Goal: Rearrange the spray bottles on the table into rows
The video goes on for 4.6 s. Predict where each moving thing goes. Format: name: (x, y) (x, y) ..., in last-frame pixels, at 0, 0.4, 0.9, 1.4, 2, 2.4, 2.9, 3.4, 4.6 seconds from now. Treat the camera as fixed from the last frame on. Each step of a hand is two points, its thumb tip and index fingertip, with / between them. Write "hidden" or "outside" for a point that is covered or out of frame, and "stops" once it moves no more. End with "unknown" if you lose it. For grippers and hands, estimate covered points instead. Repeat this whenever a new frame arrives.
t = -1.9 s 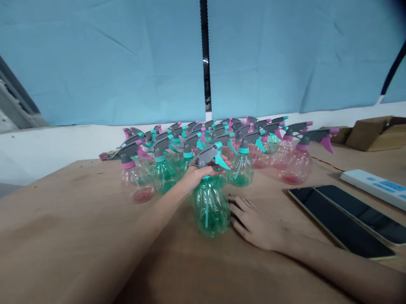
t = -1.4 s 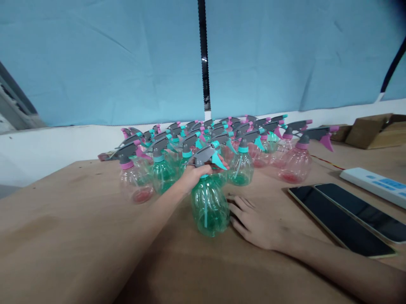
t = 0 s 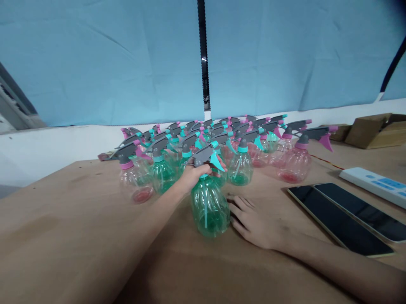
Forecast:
green spray bottle with teal trigger: (209, 198) (211, 198) (213, 200) (245, 193) (272, 164) (267, 159) stops
left hand: (214, 170)/(221, 166) (216, 170)/(225, 159) (224, 176)/(232, 164) (240, 200)/(237, 172) (225, 221)/(235, 217) (225, 221)/(234, 218) (224, 221)/(233, 214) (224, 220)/(223, 198) (223, 218)/(224, 200)
right hand: (232, 218)/(221, 208) (233, 219)/(222, 208) (236, 212)/(222, 194) (241, 207)/(243, 175) (266, 169)/(278, 152) (262, 164)/(275, 149) (259, 188)/(265, 168) (229, 216)/(222, 199) (241, 209)/(231, 199)

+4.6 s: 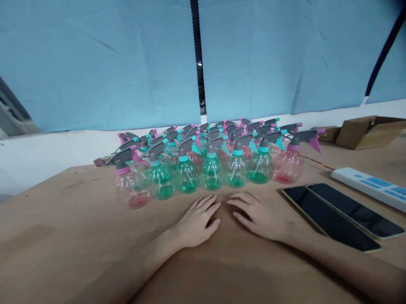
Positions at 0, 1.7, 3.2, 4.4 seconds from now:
pink spray bottle with pink trigger: (289, 160) hidden (203, 191) (205, 192)
left hand: (220, 221)/(221, 203) (220, 225)/(215, 192) (211, 174)/(220, 157) (213, 177)/(221, 175)

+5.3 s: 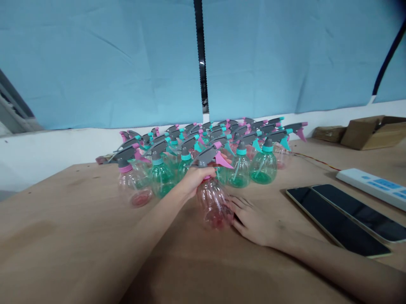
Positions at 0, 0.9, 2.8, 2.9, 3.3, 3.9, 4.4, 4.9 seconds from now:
pink spray bottle with pink trigger: (213, 193) (212, 194) hidden (295, 161) stops
left hand: (217, 174)/(227, 157) (215, 174)/(220, 166) unknown

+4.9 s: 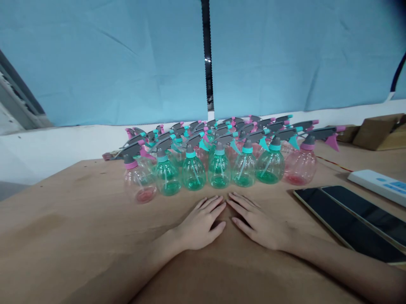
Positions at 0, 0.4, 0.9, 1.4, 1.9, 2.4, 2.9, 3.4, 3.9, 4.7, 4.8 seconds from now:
pale green spray bottle with teal trigger: hidden hidden hidden (129, 142) (177, 139) (219, 186) (219, 188) (222, 191) (218, 193) (223, 194) (222, 194)
left hand: (225, 225)/(226, 203) (224, 223)/(227, 208) (134, 118)/(132, 114) (129, 132)/(120, 134) (141, 106)/(141, 93) (220, 159)/(215, 158) (227, 180)/(222, 155) (237, 173)/(252, 160) (220, 170)/(229, 161) (226, 171)/(239, 159) (227, 171)/(240, 157)
right hand: (234, 219)/(227, 200) (234, 219)/(226, 201) (236, 219)/(225, 207) (236, 218)/(225, 206) (238, 211)/(230, 190) (238, 213)/(230, 192) (239, 212)/(229, 193) (239, 213)/(230, 193) (240, 214)/(229, 196) (240, 215)/(229, 203) (240, 215)/(229, 204)

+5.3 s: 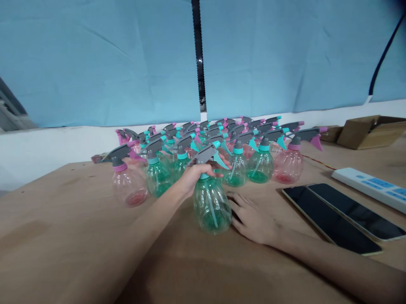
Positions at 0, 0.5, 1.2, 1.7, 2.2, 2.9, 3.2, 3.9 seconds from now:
pale green spray bottle with teal trigger: (210, 195) (211, 195) (211, 195) (210, 195) (211, 196) (172, 212) hidden hidden
left hand: (215, 172)/(226, 160) (216, 172)/(227, 159) (215, 172)/(227, 164) (215, 171)/(226, 167) (214, 171)/(226, 162) (180, 186)/(183, 180) unknown

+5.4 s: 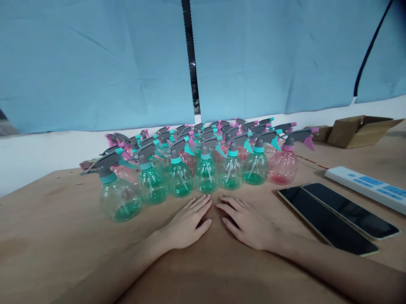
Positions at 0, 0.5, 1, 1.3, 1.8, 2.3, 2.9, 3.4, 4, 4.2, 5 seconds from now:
green spray bottle with teal trigger: hidden hidden hidden hidden hidden hidden (146, 140) (168, 116) (206, 193) stops
left hand: (211, 220)/(213, 200) (211, 221)/(214, 202) (210, 220)/(214, 203) (210, 221)/(214, 204) (210, 221)/(214, 204) (152, 126)/(152, 126) (148, 127)/(142, 125) (148, 61)/(145, 59) (211, 161)/(209, 162) (208, 162)/(202, 164) (223, 174)/(231, 155)

